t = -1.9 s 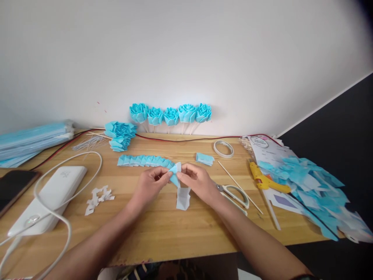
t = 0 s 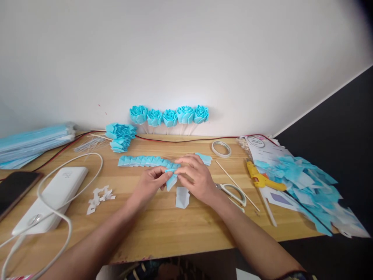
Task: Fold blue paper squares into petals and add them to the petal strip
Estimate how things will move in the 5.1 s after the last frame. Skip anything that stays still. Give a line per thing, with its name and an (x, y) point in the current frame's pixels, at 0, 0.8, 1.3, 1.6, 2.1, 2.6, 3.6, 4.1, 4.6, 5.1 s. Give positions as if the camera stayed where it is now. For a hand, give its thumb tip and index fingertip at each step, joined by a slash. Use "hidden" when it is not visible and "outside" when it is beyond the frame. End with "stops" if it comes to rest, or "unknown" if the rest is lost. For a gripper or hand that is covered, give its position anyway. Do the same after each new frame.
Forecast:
blue folded paper petal: (171, 179) (171, 174) (173, 177) (173, 178) (172, 176) (172, 175) (166, 167) stops
left hand: (173, 172)/(169, 180) (170, 169)/(168, 177) (169, 168)/(168, 177) (164, 164)/(169, 172) (174, 174)/(170, 178) (174, 174)/(169, 179) (167, 166)/(166, 169) (166, 165)/(165, 170) (168, 167)/(167, 170) (169, 168)/(169, 173)
right hand: (180, 173)/(175, 175) (183, 168)/(179, 159) (174, 176)/(178, 180) (176, 178)/(176, 180) (179, 173)/(179, 173) (178, 172)/(177, 171) (169, 179)/(165, 181) (175, 175)/(163, 175) (173, 174)/(169, 176) (174, 172)/(175, 173)

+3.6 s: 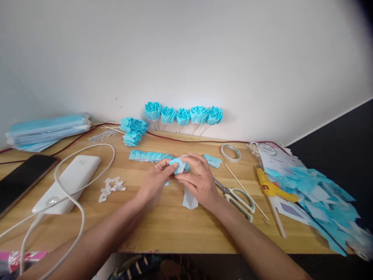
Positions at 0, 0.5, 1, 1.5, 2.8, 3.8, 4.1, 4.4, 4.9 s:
blue folded paper petal: (179, 165) (178, 164) (179, 163) (181, 163) (181, 166) (184, 169) (184, 173) stops
left hand: (180, 163)/(178, 166) (179, 163)/(177, 167) (181, 165)/(179, 168) (182, 165)/(180, 171) (183, 171)/(179, 176) (186, 175)/(182, 179) (188, 178)/(181, 181) (186, 175)/(181, 180) (186, 173)/(181, 180)
right hand: (181, 176)/(176, 178) (187, 174)/(175, 172) (185, 172)/(181, 174) (186, 170)/(187, 171) (186, 173)/(181, 166) (187, 172)/(185, 170) (188, 171)/(188, 170) (191, 172)/(184, 171) (194, 172)/(181, 170)

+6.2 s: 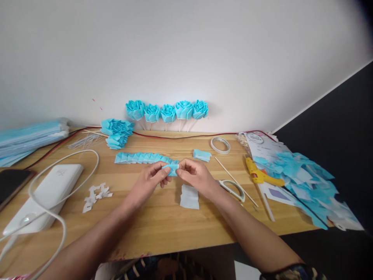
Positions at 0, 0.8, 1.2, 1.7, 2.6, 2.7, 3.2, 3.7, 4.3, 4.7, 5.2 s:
blue folded paper petal: (171, 169) (170, 170) (167, 169) (166, 168) (168, 169) (169, 170) (168, 174) (160, 177) (160, 176) (160, 174) (159, 170)
left hand: (171, 167)/(170, 177) (172, 172)/(169, 176) (170, 169)/(167, 175) (168, 168)/(165, 175) (170, 170)/(166, 178) (170, 170)/(166, 178) (172, 175)/(164, 184) (165, 176)/(160, 182) (165, 175)/(161, 181) (164, 174)/(162, 178) (160, 167)/(156, 175)
right hand: (177, 171)/(180, 174) (176, 172)/(179, 175) (186, 158)/(182, 161) (221, 162)/(215, 158) (207, 171)/(203, 173) (207, 170)/(204, 172) (201, 169)/(195, 169) (171, 177)/(164, 178) (169, 176)/(164, 178) (167, 176)/(163, 178) (174, 177)/(164, 173)

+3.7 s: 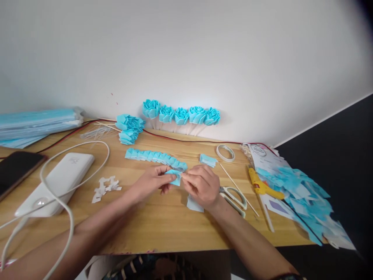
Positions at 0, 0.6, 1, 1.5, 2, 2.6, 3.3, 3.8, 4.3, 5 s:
blue folded paper petal: (174, 177) (173, 175) (173, 174) (172, 169) (178, 173) (179, 167) (177, 168) (177, 170) (180, 173) (179, 174)
left hand: (178, 176)/(172, 181) (177, 175)/(172, 180) (178, 174)/(174, 178) (173, 167)/(168, 175) (180, 174)/(175, 180) (176, 171)/(171, 177) (177, 172)/(170, 179) stops
right hand: (184, 178)/(179, 178) (181, 177)/(178, 178) (180, 177)/(176, 178) (187, 178)/(178, 173) (183, 175)/(180, 160) (186, 171)/(182, 157) (220, 158)/(214, 152) (212, 179)/(209, 180) (214, 175)/(211, 177) (188, 173)/(184, 174)

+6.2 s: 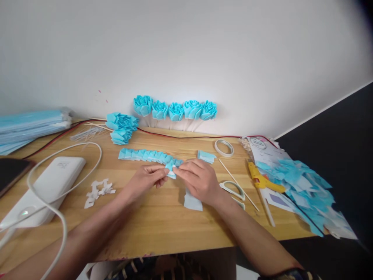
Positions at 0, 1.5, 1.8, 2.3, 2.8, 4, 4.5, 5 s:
blue folded paper petal: (171, 170) (174, 175) (177, 168) (192, 151) (177, 162) (172, 165) (180, 152) (165, 146)
left hand: (170, 169)/(167, 181) (172, 172)/(170, 177) (167, 163)/(167, 168) (157, 156)/(159, 151) (171, 171)/(172, 160) (170, 173)/(165, 176) (150, 156)/(151, 141) (141, 150)/(141, 136)
right hand: (184, 175)/(173, 173) (182, 170)/(177, 158) (184, 168)/(182, 153) (199, 153)/(197, 145) (185, 164)/(185, 149) (178, 153)/(169, 161) (185, 155)/(184, 151) (179, 159)/(168, 151)

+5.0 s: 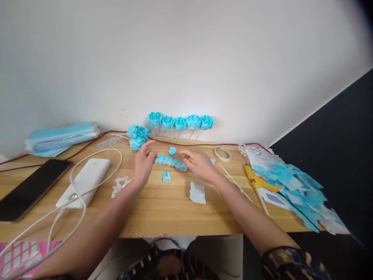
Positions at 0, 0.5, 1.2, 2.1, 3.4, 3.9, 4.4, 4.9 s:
blue folded paper petal: (167, 177) (165, 177) (172, 160) (184, 152) stops
left hand: (157, 152)/(156, 142) (159, 153)/(160, 146) (176, 162)/(172, 169) (185, 178)/(185, 186) (192, 193)/(174, 202) (189, 194)/(172, 195) (189, 196)/(173, 201) (194, 206)/(181, 211)
right hand: (185, 159)/(177, 154) (172, 179)/(171, 179) (184, 159)/(179, 158) (192, 154)/(187, 149) (190, 164)/(194, 169) (191, 165)/(199, 175) (191, 165)/(199, 174) (192, 164)/(199, 171)

